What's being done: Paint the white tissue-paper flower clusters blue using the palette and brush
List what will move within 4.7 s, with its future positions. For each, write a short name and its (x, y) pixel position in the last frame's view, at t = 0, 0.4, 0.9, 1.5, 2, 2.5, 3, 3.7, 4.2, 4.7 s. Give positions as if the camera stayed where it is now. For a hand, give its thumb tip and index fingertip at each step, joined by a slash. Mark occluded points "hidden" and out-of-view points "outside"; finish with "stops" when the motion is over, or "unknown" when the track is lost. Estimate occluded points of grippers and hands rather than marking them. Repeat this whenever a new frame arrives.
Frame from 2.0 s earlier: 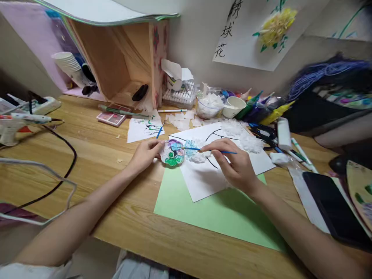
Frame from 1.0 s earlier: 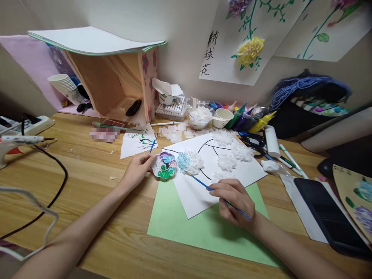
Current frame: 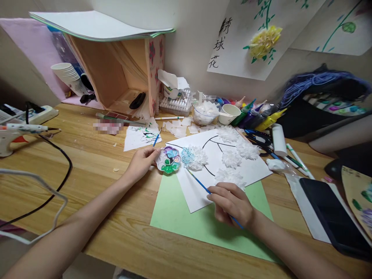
small flower-shaped paint palette: (169, 160) (168, 160) (169, 160) (169, 161) (169, 161) (169, 161) (157, 169) (153, 169) stops
thin blue paintbrush: (213, 196) (215, 197) (220, 193) (218, 195) (217, 192) (215, 190) (243, 184) outside outside outside
left hand: (166, 149)/(163, 156) (166, 149)/(163, 156) (165, 150)/(163, 157) (167, 150)/(162, 157) (165, 150)/(160, 157) (166, 150)/(162, 156) (160, 156)/(152, 163) (208, 120)/(205, 119) unknown
right hand: (216, 204)/(206, 199) (217, 204)/(205, 198) (222, 195)/(210, 196) (220, 195)/(210, 198) (218, 192)/(210, 196) (218, 190)/(211, 195) (248, 191)/(236, 189) outside/(358, 191) outside outside

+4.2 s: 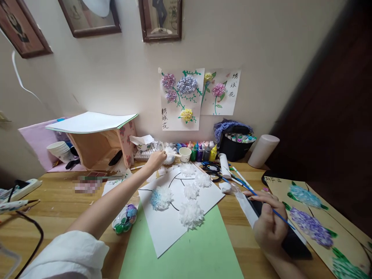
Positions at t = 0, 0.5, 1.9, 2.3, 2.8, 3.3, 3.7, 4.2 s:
small flower-shaped paint palette: (125, 219) (125, 219) (125, 219) (125, 219) (124, 220) (125, 213) (124, 202) (127, 203)
thin blue paintbrush: (260, 198) (260, 201) (255, 199) (241, 203) (167, 195) (151, 212) (149, 206) (150, 204)
white sheet with tissue-paper flowers and drawn branches: (176, 201) (176, 201) hidden (187, 191) (182, 192) stops
right hand: (262, 204)/(252, 200) (263, 207)/(253, 202) (260, 206)/(248, 201) (242, 205)/(233, 204) (172, 194)/(165, 201) (154, 213)/(148, 217) (152, 209)/(145, 207) (153, 206)/(146, 205)

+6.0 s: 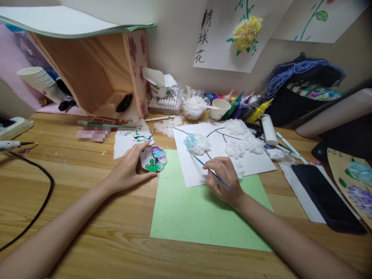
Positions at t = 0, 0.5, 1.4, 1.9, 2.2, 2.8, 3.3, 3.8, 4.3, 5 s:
thin blue paintbrush: (210, 170) (212, 171) (214, 171) (215, 170) (215, 169) (217, 167) (217, 168) (192, 176) (193, 176) (226, 169)
right hand: (210, 171)/(203, 171) (212, 171)/(205, 172) (214, 171)/(207, 172) (215, 170)/(208, 172) (215, 169)/(209, 171) (216, 167)/(209, 168) (217, 169)/(210, 169) (196, 180)/(185, 176) (196, 181)/(184, 176) (223, 168)/(215, 170)

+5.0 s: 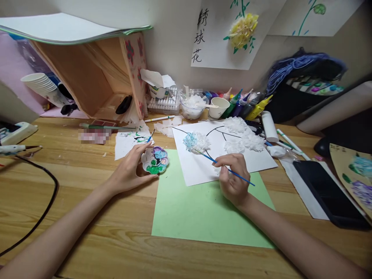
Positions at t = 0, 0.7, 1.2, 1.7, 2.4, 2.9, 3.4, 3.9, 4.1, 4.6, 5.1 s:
small flower-shaped paint palette: (155, 160) (155, 161) (155, 160) (166, 153) (184, 158) (184, 158) (178, 149) (178, 149) (178, 150) (179, 151) (181, 152)
thin blue paintbrush: (224, 167) (221, 162) (225, 163) (242, 161) (222, 168) (223, 170) (234, 163) (230, 162) (232, 160) (227, 166) (218, 167)
left hand: (156, 173)/(153, 143) (155, 173)/(154, 143) (156, 173)/(154, 143) (170, 164)/(163, 135) (186, 171)/(184, 141) (185, 171)/(185, 142) (181, 161)/(176, 136) (182, 161)/(176, 136) (181, 161)/(176, 137) (183, 163)/(179, 137) (185, 165)/(181, 139)
right hand: (222, 167)/(214, 168) (221, 163)/(212, 165) (224, 162)/(216, 164) (240, 161)/(232, 160) (226, 173)/(213, 166) (228, 173)/(215, 168) (236, 163)/(226, 162) (234, 162)/(223, 161) (234, 161)/(223, 160) (229, 169)/(217, 164) (224, 171)/(211, 164)

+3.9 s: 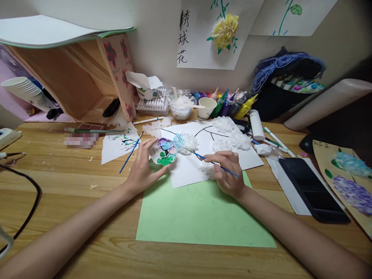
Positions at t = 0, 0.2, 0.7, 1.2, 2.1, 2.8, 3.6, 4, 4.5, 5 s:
thin blue paintbrush: (213, 163) (215, 161) (209, 168) (202, 168) (209, 166) (210, 167) (208, 165) (213, 167) (202, 169) (202, 169)
left hand: (168, 164)/(160, 139) (167, 164)/(160, 139) (169, 165)/(163, 140) (171, 167)/(165, 142) (169, 164)/(162, 140) (169, 164)/(162, 140) (169, 164)/(161, 140) (169, 164)/(162, 140) (171, 170)/(166, 143) (172, 171)/(167, 144)
right hand: (217, 163)/(206, 162) (217, 162)/(207, 161) (212, 170)/(200, 166) (207, 172)/(194, 166) (211, 168)/(199, 163) (211, 168)/(200, 166) (212, 167)/(201, 165) (214, 170)/(203, 164) (207, 171)/(194, 165) (208, 172)/(195, 168)

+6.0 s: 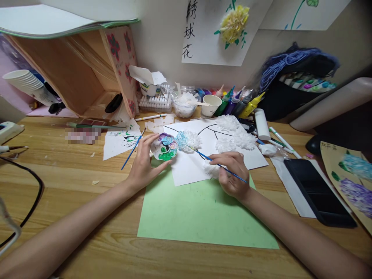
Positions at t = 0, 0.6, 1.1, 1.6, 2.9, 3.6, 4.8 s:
thin blue paintbrush: (217, 164) (217, 163) (217, 163) (215, 162) (205, 167) (223, 159) (223, 161)
right hand: (219, 167)/(208, 165) (220, 166)/(210, 165) (221, 166)/(211, 164) (219, 166)/(211, 164) (212, 171)/(199, 167) (226, 159)/(214, 157) (224, 161)/(211, 160)

